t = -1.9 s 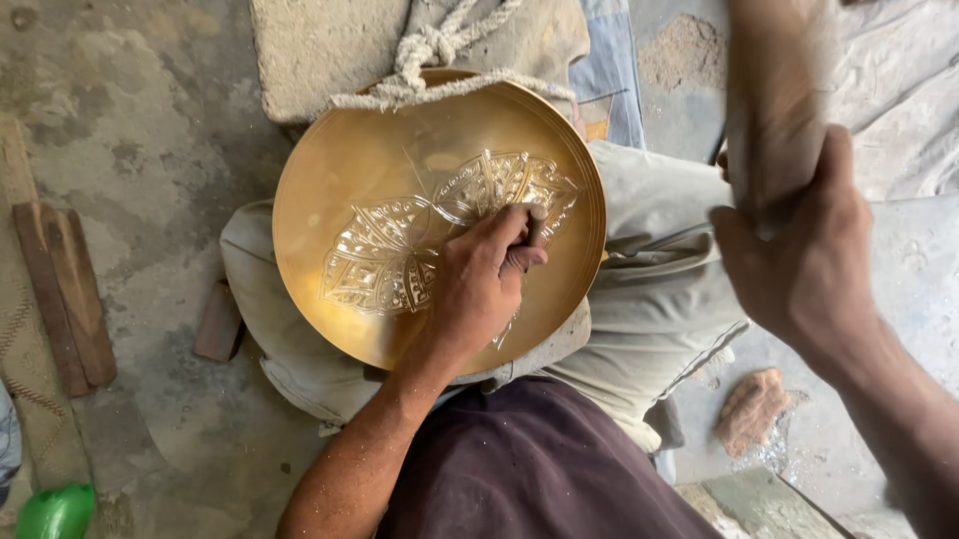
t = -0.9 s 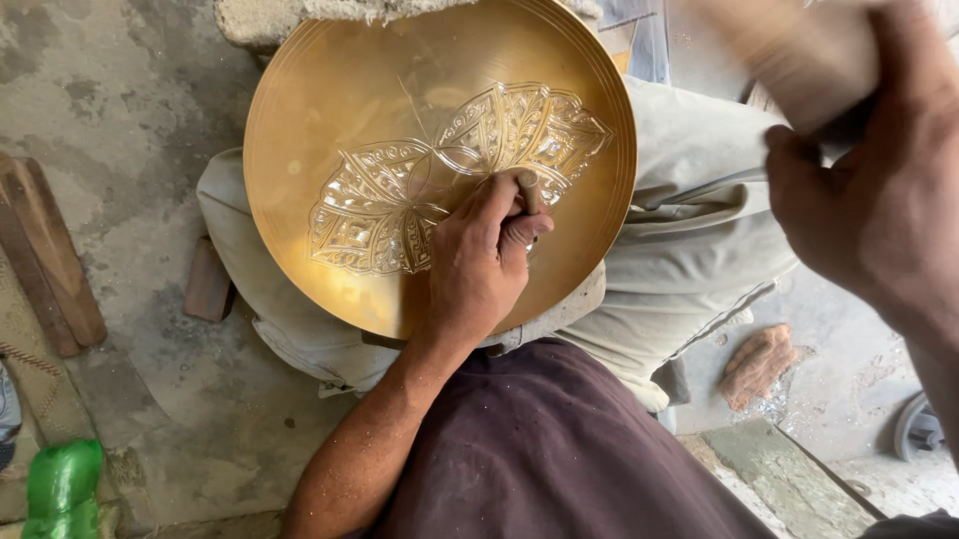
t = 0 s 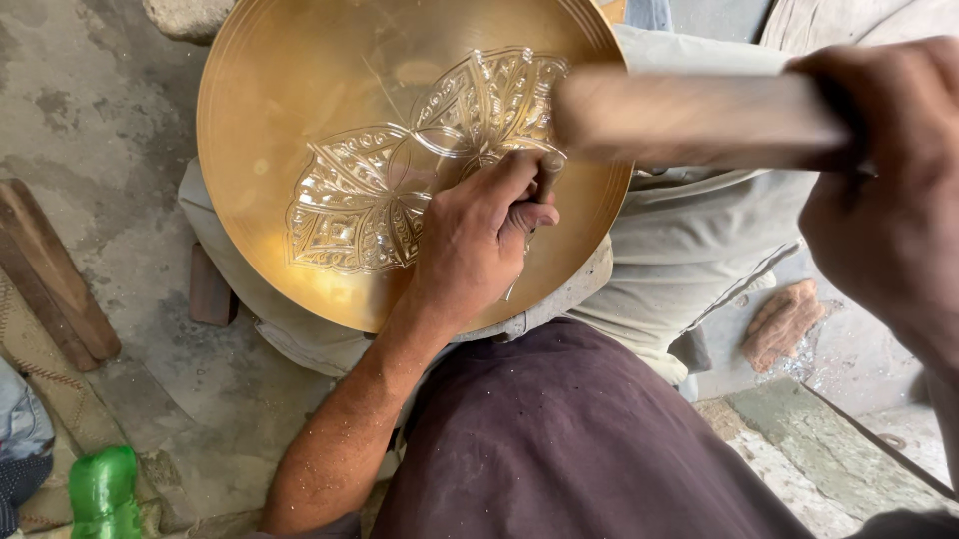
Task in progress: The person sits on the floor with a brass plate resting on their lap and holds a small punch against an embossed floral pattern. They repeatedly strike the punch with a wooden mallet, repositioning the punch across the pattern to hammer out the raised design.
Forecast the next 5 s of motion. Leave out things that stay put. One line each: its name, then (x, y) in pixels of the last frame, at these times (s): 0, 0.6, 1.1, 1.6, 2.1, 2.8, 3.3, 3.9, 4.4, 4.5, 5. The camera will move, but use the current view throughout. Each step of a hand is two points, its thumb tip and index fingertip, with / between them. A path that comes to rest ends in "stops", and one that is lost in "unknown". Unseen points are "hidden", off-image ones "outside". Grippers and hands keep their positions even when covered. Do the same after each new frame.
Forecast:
flat wooden mallet: (749, 120) (873, 148) (750, 191) (669, 133) (722, 108) (798, 47) (826, 91) (728, 222) (718, 253) (795, 217) (723, 117)
small engraving punch: (545, 178) (568, 189) (579, 204) (515, 211) (504, 203) (520, 201) (531, 205) (546, 226) (555, 233) (564, 233) (499, 224)
left hand: (555, 204)/(548, 170) (574, 216)/(579, 179) (574, 227)/(579, 193) (529, 214)/(513, 204) (530, 212)/(505, 212) (538, 215)/(520, 203) (544, 229)/(529, 204) (550, 240)/(557, 208) (553, 256)/(568, 223) (548, 250)/(565, 222) (515, 242)/(501, 223)
right hand: (810, 126)/(816, 74) (823, 188)/(818, 150) (768, 227)/(812, 180) (766, 123)/(750, 47) (772, 101)/(734, 46) (767, 129)/(782, 64) (753, 183)/(787, 128) (754, 229)/(762, 187) (738, 266)/(754, 231) (723, 267)/(762, 236) (712, 167)/(720, 107)

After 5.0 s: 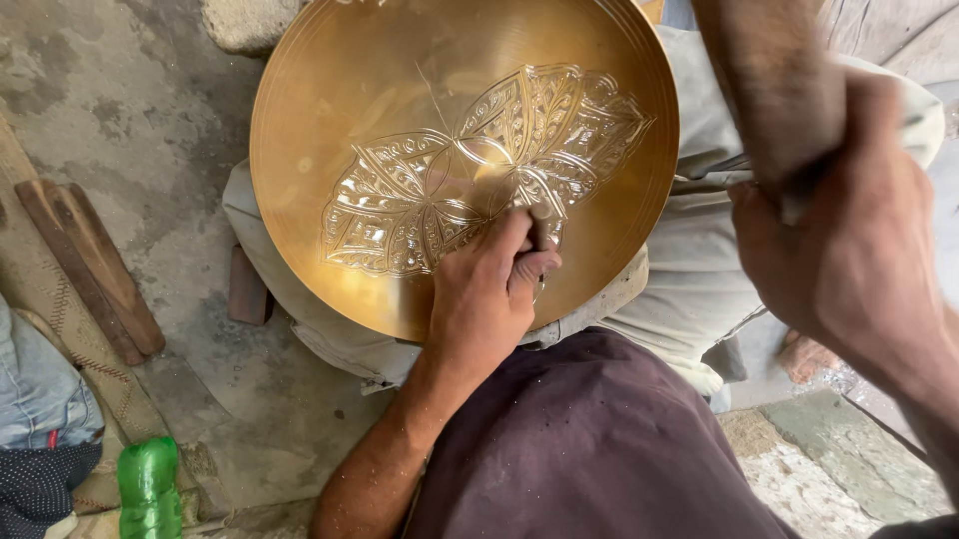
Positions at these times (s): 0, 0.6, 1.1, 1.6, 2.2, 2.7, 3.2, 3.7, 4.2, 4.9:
round engraved brass plate: (465, 144) (465, 144) (465, 144) (465, 144) (465, 144) (465, 144) (465, 144) (465, 144) (467, 171) (627, 186)
flat wooden mallet: (782, 120) (759, 206) (756, 246) (742, 239) (740, 253) (726, 256) (728, 259) (796, 212) (672, 331) (672, 331)
small engraving punch: (539, 231) (552, 230) (558, 237) (566, 236) (562, 238) (553, 241) (542, 244) (343, 260) (321, 336) (382, 375)
left hand: (556, 248)/(542, 229) (568, 246)/(542, 234) (563, 254)/(555, 238) (565, 256)/(565, 227) (561, 262)/(562, 228) (552, 264)/(553, 230) (550, 274)/(535, 246) (377, 265)/(363, 262) (344, 289)/(330, 280) (389, 309)/(355, 304)
right hand: (769, 173)/(779, 110) (805, 200)/(773, 154) (800, 259)/(808, 250) (772, 289)/(822, 247) (776, 281)/(797, 235) (765, 288)/(779, 239) (759, 271)/(750, 231) (750, 275)/(816, 217) (655, 171)/(620, 132) (901, 86)/(793, 115)

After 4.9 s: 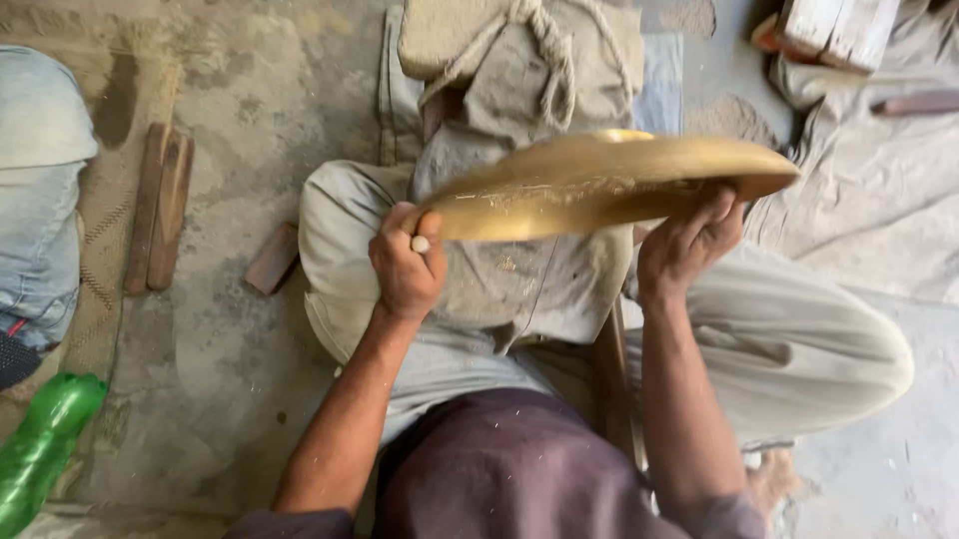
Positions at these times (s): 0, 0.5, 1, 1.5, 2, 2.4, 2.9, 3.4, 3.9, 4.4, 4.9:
round engraved brass plate: (599, 186) (541, 191) (548, 190) (538, 189) (543, 188) (546, 182) (527, 183) (530, 170) stops
flat wooden mallet: (617, 389) (617, 389) (617, 389) (617, 389) (617, 389) (617, 389) (617, 389) (617, 389) (617, 389) (671, 374) (674, 134)
small engraving punch: (420, 246) (374, 237) (375, 183) (377, 117) (379, 34) hidden hidden hidden (307, 127) (399, 231) (432, 205)
knotted white rope: (539, 37) (539, 37) (538, 8) (584, 176) (479, 153) (479, 153) (479, 153) (485, 124) (486, 96) stops
beige padding cloth: (554, 82) (554, 82) (554, 82) (554, 82) (554, 82) (611, 24) (562, 26) (530, 18) stops
left hand: (448, 193)/(424, 193) (400, 197)/(395, 193) (576, 18)/outside (602, 184)/(603, 146) (452, 1)/(430, 1) outside (526, 16)/outside (512, 201)/(499, 149) (337, 141)/(318, 110) (430, 233)/(416, 232) (459, 209)/(435, 204)
right hand: (723, 136)/(691, 173) (666, 157)/(653, 193) (669, 160)/(657, 189) (663, 145)/(656, 181) (674, 153)/(660, 184) (676, 151)/(658, 181) (649, 164)/(637, 202) (700, 234)/(683, 227) (639, 320)/(655, 312) (661, 373)/(694, 349) (688, 209)/(709, 145)

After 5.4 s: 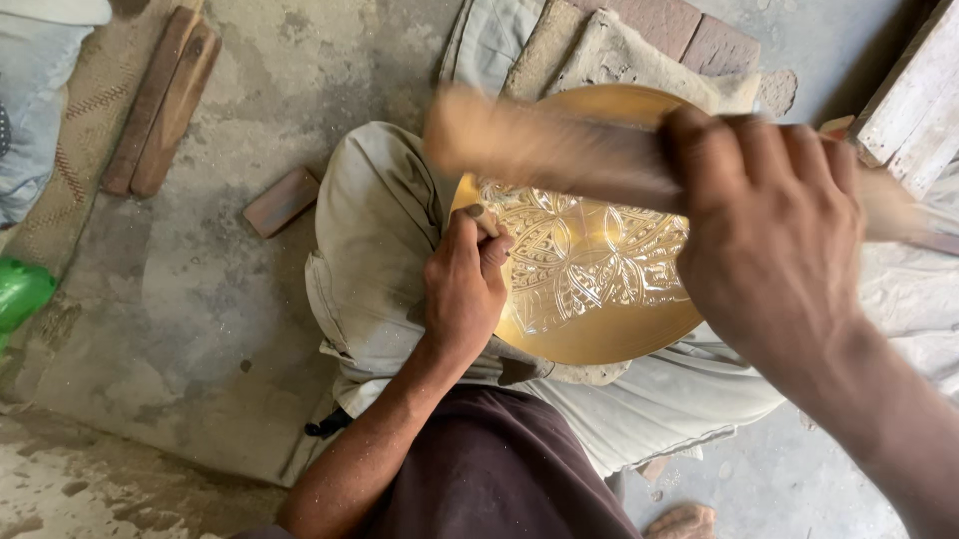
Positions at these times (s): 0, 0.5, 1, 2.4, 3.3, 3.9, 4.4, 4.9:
flat wooden mallet: (659, 168) (628, 155) (648, 150) (649, 217) (624, 219) (599, 200) (610, 213) (696, 238)
small engraving punch: (485, 223) (491, 221) (500, 226) (515, 237) (504, 255) (496, 259) (494, 266) (531, 265)
left hand: (510, 236)/(490, 236) (514, 238)/(494, 233) (521, 243)/(500, 236) (524, 259)/(510, 247) (521, 268)/(502, 260) (522, 274)/(496, 268) (522, 280)/(495, 264) (530, 285)/(529, 259)
right hand: (694, 165)/(684, 140) (707, 178)/(681, 139) (710, 186)/(705, 143) (741, 241)/(717, 189) (720, 234)/(697, 186) (685, 216)/(665, 159) (679, 226)/(651, 171) (746, 302)/(720, 249)

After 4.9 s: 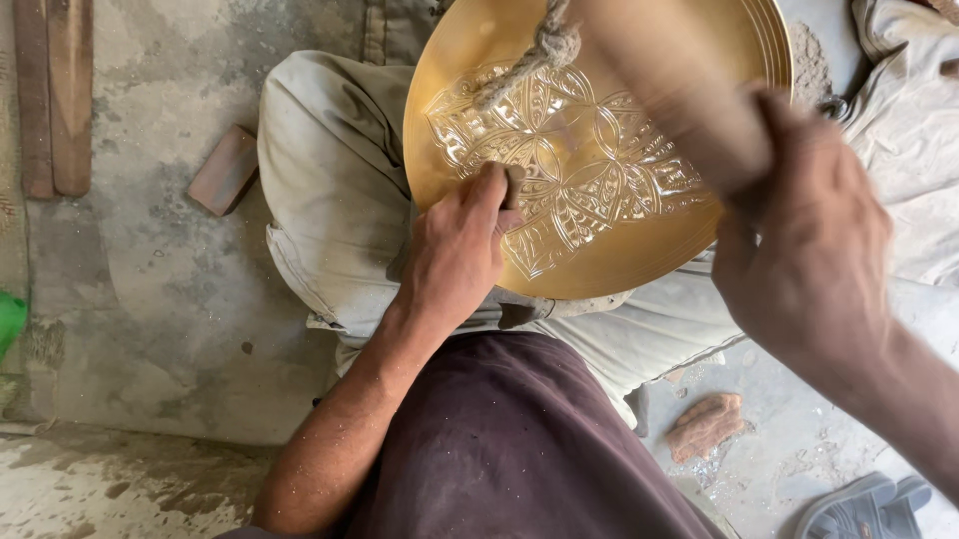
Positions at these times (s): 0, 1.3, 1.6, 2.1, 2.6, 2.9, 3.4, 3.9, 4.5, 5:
flat wooden mallet: (712, 120) (659, 92) (613, 96) (588, 149) (578, 171) (600, 184) (656, 166) (628, 152) (629, 144) (640, 153)
small engraving punch: (512, 187) (482, 202) (477, 211) (474, 225) (480, 237) (486, 246) (510, 218) (500, 229) (509, 233) (513, 238)
left hand: (515, 210)/(508, 180) (509, 218)/(481, 212) (508, 222)/(482, 216) (511, 232)/(484, 240) (515, 242)/(486, 243) (519, 240)/(491, 241) (536, 237)/(507, 225) (531, 241)/(496, 215) (536, 240)/(502, 223) (543, 243)/(511, 232)
right hand: (772, 187)/(737, 125) (716, 127)/(717, 38) (711, 139)/(689, 88) (691, 147)/(655, 105) (680, 164)/(643, 118) (691, 155)/(665, 101) (763, 159)/(726, 102) (741, 138)/(707, 91) (752, 120)/(692, 88) (759, 119)/(694, 87)

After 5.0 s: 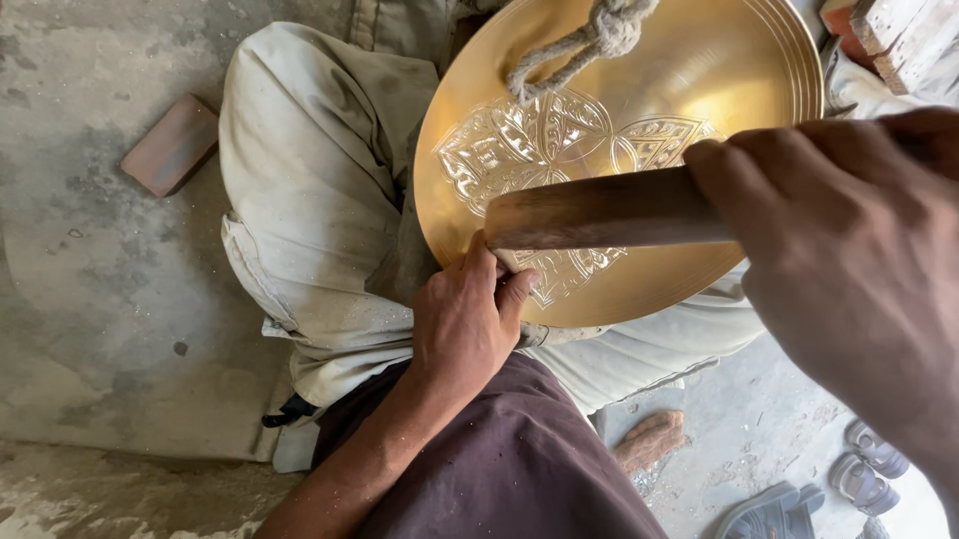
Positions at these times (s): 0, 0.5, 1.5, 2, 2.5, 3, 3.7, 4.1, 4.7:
round engraved brass plate: (619, 147) (619, 147) (619, 147) (619, 147) (619, 147) (596, 192) (600, 193) (600, 193) (642, 185)
flat wooden mallet: (674, 207) (676, 180) (715, 178) (836, 325) (568, 382) stops
small engraving punch: (508, 262) (508, 255) (530, 255) (230, 173) (442, 39) hidden hidden hidden (428, 143)
knotted white rope: (614, 27) (614, 27) (614, 27) (614, 27) (614, 27) (653, 109) (455, 79) (495, 69) (643, 42)
left hand: (538, 271)/(506, 256) (541, 277)/(510, 274) (553, 283)/(517, 256) (292, 168)/(254, 175) (542, 7)/outside (699, 171)/(679, 137) (464, 12)/outside outside (495, 107)/(467, 88)
right hand: (779, 185)/(724, 145) (747, 185)/(731, 146) (790, 194)/(749, 172) (734, 344)/(786, 338) (687, 292)/(711, 255) (845, 151)/(736, 207) outside/(787, 94) (745, 52)/outside (745, 192)/(719, 203)

